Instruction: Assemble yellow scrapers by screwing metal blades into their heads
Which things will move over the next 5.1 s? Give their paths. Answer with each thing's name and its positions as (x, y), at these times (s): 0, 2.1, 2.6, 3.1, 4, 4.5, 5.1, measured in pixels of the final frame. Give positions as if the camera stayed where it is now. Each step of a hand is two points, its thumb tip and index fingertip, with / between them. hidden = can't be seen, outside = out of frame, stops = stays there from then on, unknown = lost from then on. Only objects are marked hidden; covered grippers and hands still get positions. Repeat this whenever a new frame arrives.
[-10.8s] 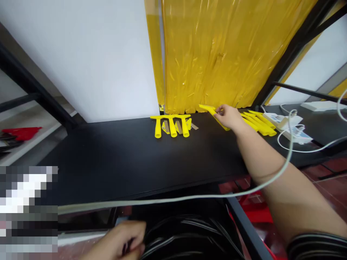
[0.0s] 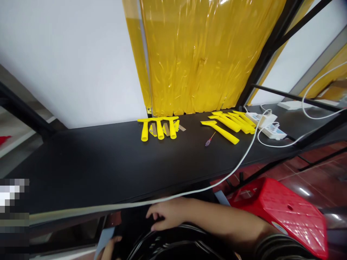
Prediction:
yellow scraper handle: (172, 127) (172, 127) (180, 118) (196, 131) (147, 123) (148, 133) (149, 135)
right hand: (151, 238)/(146, 220) (172, 141)/(170, 138) (182, 134)/(181, 131) (201, 154)/(206, 148) (183, 116)/(179, 115) (181, 129)/(178, 127) (187, 127)/(183, 127)

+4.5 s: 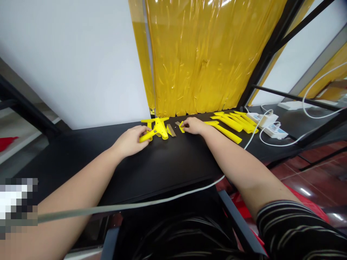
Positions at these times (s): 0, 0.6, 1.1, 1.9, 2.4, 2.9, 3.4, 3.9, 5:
metal scraper blade: (185, 128) hidden hidden (179, 126) (180, 126) (180, 126) (181, 126) (180, 127) (191, 109)
yellow blade clamp plate: (181, 127) (183, 127) (181, 126) (184, 138) stops

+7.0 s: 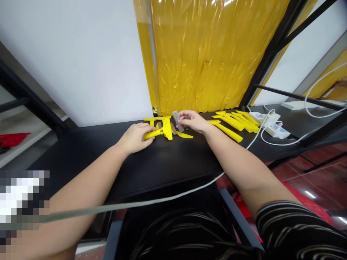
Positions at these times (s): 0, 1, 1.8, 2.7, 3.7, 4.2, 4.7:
metal scraper blade: (178, 121) (181, 121) (172, 129) (171, 133) (171, 131) (170, 132) (173, 138)
yellow blade clamp plate: (185, 136) (185, 136) (185, 136) (185, 135) (182, 123) (176, 131) (173, 133)
left hand: (154, 138)/(157, 132) (153, 138)/(157, 132) (155, 137)/(159, 130) (159, 140)/(170, 135) (160, 139)/(170, 133) (161, 139)/(170, 135) (160, 140)/(169, 138)
right hand: (176, 123)/(177, 118) (176, 116)/(181, 118) (170, 125)/(172, 127) (183, 131)/(181, 130) (185, 123)/(184, 116) (173, 129)/(176, 125) (169, 131)/(175, 129)

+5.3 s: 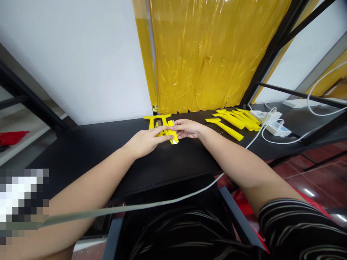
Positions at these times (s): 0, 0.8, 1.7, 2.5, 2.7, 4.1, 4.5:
right hand: (169, 129)/(172, 128) (173, 129)/(172, 127) (171, 131)/(172, 129) (170, 131)/(173, 128) (169, 132)/(173, 128) (194, 117)/(191, 118) (193, 124)/(191, 125)

